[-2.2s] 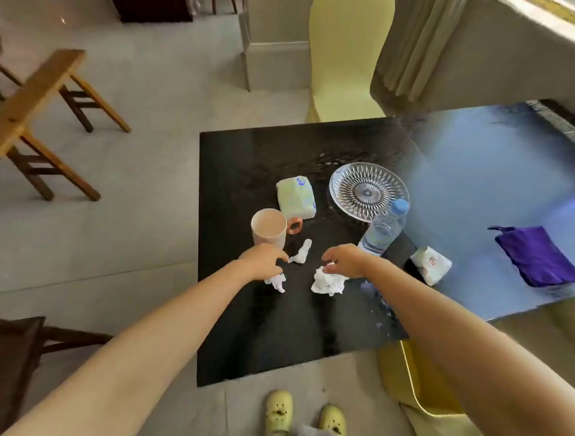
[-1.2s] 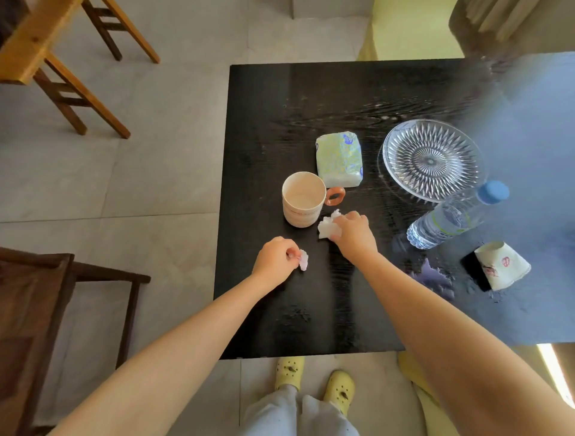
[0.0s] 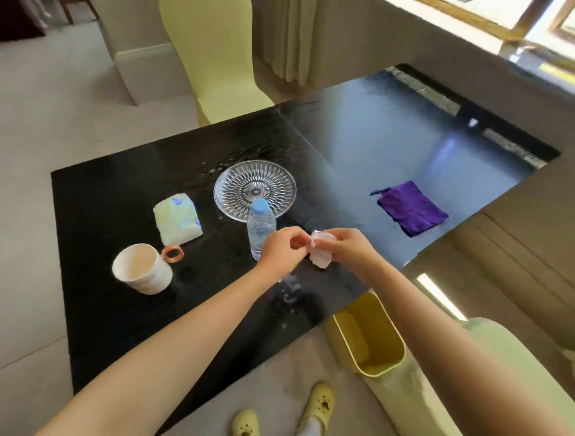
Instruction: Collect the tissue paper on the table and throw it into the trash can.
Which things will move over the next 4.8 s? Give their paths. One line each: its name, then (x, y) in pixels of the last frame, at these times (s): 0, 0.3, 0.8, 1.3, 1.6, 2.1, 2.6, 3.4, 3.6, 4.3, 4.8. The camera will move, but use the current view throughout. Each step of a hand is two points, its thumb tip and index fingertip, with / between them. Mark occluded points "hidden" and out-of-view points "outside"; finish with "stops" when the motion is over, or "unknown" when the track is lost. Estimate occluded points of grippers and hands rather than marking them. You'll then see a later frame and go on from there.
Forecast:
large crumpled white tissue wad: (322, 247) (380, 229) (385, 240) (378, 234) (391, 221) (427, 251) (438, 296) (391, 316) (377, 327) (355, 342) (355, 342)
crushed white paper cup: (325, 247) (325, 247) (325, 251) (329, 247) (367, 236) (399, 259) (412, 302) (382, 326) (370, 338) (347, 332) (347, 332)
left hand: (309, 248)/(313, 245) (342, 226)/(352, 222) (324, 241)/(330, 226) (336, 236)/(325, 229) (377, 215)/(375, 221) (422, 246)/(417, 247) (439, 286)/(432, 281) (391, 262)/(380, 241) stops
right hand: (311, 242)/(313, 242) (374, 218)/(373, 217) (380, 231)/(381, 231) (375, 224)/(375, 223) (386, 210)/(385, 209) (428, 246)/(430, 243) (446, 290)/(436, 291) (392, 311)/(401, 310) (379, 325)/(386, 325) (372, 331)/(379, 318) (397, 305)/(397, 296)

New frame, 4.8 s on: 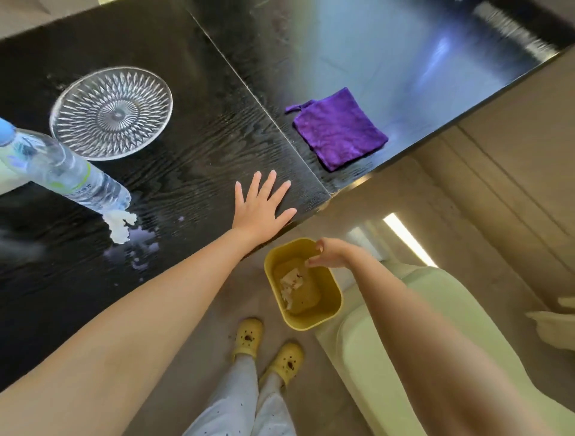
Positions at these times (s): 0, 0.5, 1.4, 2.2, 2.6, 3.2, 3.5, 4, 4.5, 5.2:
twisted white tissue: (119, 225) (119, 225) (119, 225) (119, 225) (119, 225) (117, 227) (119, 218) (173, 227) (294, 270) hidden
clear water bottle with blue cap: (65, 173) (65, 173) (65, 173) (46, 174) (7, 183) (28, 199) (35, 202) (24, 207) stops
left hand: (293, 207)/(286, 179) (265, 200)/(264, 187) outside/(12, 247) outside outside outside (9, 207)/outside (16, 227)/outside (254, 233)/(249, 201) (269, 230)/(261, 201)
right hand: (304, 262)/(314, 248) (303, 205)/(318, 198) (45, 191)/(85, 156) outside outside (117, 211)/(124, 212) (126, 203)/(125, 207) (180, 211)/(178, 216) (296, 258)/(295, 258) (309, 277)/(310, 274)

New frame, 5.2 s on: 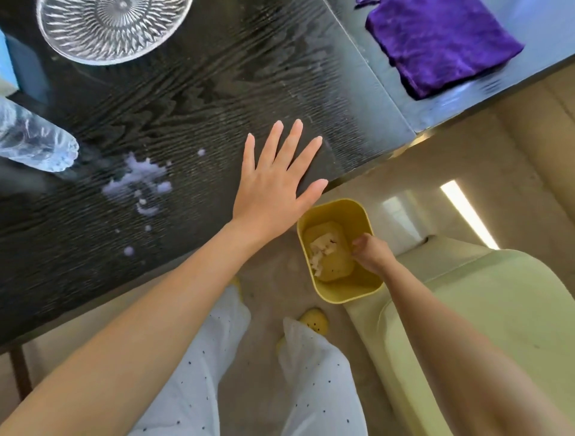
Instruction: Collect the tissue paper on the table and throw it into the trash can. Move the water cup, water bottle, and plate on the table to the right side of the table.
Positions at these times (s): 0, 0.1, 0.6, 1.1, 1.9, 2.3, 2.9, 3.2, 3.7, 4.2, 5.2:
clear water bottle with blue cap: (22, 137) (22, 137) (22, 137) (22, 137) (13, 110) outside outside outside outside outside outside
left hand: (320, 177)/(311, 135) (320, 177)/(311, 134) (319, 170)/(315, 132) (125, 73)/(140, 68) outside outside outside outside outside outside outside
right hand: (353, 246)/(354, 243) (349, 244)/(353, 237) (349, 197)/(358, 193) (194, 49)/(242, 65) outside outside outside outside outside outside outside

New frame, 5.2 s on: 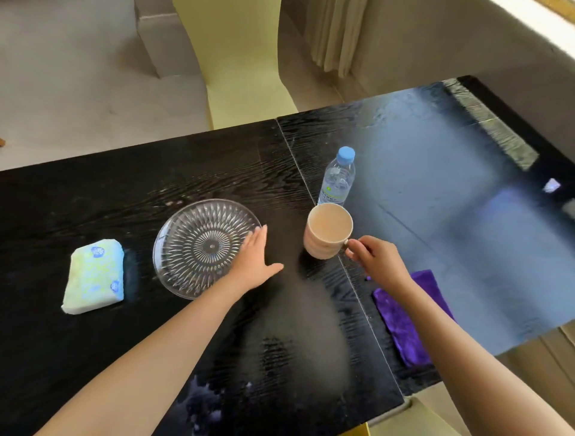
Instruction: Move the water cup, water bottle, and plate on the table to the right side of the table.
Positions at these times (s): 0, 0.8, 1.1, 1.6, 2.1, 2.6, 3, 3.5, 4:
cream mug with orange handle: (327, 230) (362, 202) stops
clear patterned glass plate: (209, 248) (209, 248) (206, 245) (194, 251) (197, 262) (246, 285) (353, 305) (444, 266) (440, 235)
pale green tissue pack: (94, 275) (94, 275) (94, 275) (94, 275) (97, 271) (120, 266) (274, 250) (334, 251) (337, 250)
left hand: (282, 262)/(263, 222) (235, 283)/(239, 253) (231, 277)/(233, 249) (217, 279)/(221, 262) (119, 289)/(107, 276) (103, 280)/(116, 290) (258, 256)/(267, 249) (325, 258)/(331, 256) (384, 287)/(391, 265)
right hand: (349, 241)/(356, 260) (369, 213)/(371, 235) (346, 227)/(357, 226) (234, 254)/(229, 259) (243, 268)/(235, 269) (297, 303)/(286, 301) (408, 332)/(395, 328) (471, 300)/(469, 300) (450, 276)/(448, 276)

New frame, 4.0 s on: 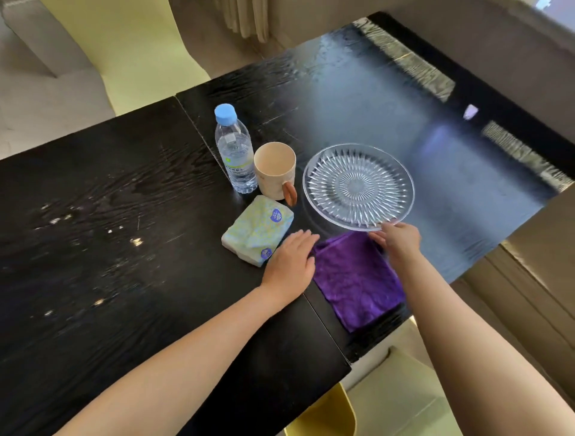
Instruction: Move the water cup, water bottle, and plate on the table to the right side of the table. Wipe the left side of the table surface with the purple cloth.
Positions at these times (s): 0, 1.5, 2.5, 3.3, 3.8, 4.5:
clear patterned glass plate: (358, 186) (345, 186) stops
purple cloth: (357, 280) (54, 305) outside outside (118, 289) (73, 331)
left hand: (310, 256)/(315, 231) outside outside outside outside outside
right hand: (380, 227)/(377, 228) (108, 280)/(100, 279) outside outside (123, 304)/(118, 288) (46, 338)/(54, 319)

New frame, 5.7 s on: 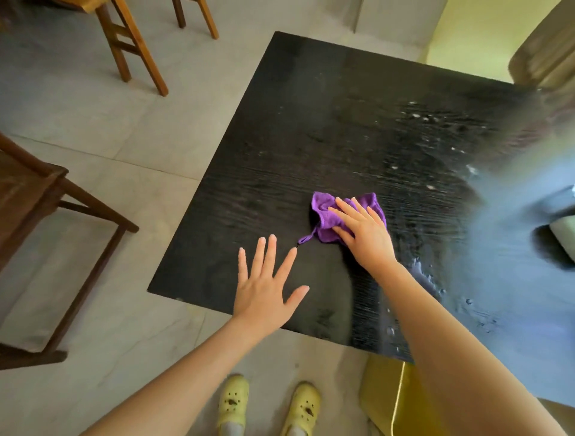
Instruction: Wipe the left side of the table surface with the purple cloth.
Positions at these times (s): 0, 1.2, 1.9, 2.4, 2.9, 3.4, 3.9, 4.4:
purple cloth: (348, 218) (464, 322) (451, 272) (379, 300) (332, 250) (259, 271) (290, 309) (373, 348)
left hand: (305, 282)/(289, 252) (320, 290)/(301, 257) (320, 289)/(301, 257) (317, 292)/(303, 255) (243, 283)/(232, 249) (215, 253)/(207, 227) (278, 277)/(283, 245) (372, 321)/(378, 318)
right hand: (335, 228)/(330, 210) (449, 322)/(451, 304) (432, 264)/(446, 247) (357, 302)/(361, 280) (308, 243)/(318, 219) (231, 281)/(241, 256) (298, 308)/(302, 270) (395, 355)/(400, 324)

